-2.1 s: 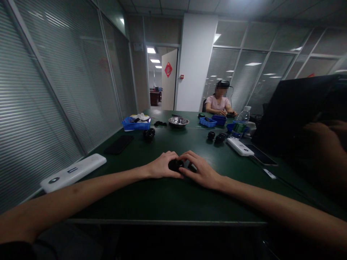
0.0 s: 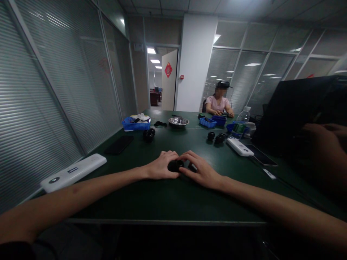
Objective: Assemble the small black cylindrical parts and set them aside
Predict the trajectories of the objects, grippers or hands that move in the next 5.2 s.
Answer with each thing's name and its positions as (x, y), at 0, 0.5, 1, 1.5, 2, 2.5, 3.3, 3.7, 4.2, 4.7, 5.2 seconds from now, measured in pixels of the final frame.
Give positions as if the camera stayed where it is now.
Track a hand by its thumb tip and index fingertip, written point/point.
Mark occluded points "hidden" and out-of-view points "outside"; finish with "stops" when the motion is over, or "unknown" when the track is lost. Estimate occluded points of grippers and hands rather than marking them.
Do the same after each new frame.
right hand: (181, 170)/(178, 162) (182, 170)/(178, 163) (184, 170)/(177, 162) (182, 171)/(177, 163) (184, 171)/(178, 164) (186, 172)/(177, 160) (186, 172)/(177, 161) (189, 173)/(176, 162) (190, 175)/(176, 163) (189, 175)/(175, 163) (192, 175)/(175, 163)

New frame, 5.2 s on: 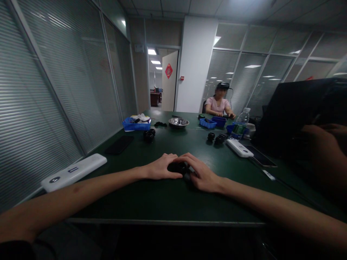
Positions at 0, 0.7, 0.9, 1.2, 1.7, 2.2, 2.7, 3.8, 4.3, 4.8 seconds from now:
right hand: (192, 175)/(176, 163) (191, 175)/(176, 163) (190, 176)/(175, 163) (182, 173)/(179, 163) (182, 172)/(183, 168) (184, 172)/(182, 169) (184, 173)/(181, 168) (188, 172)/(180, 168) (191, 172)/(180, 169) (188, 173)/(180, 169)

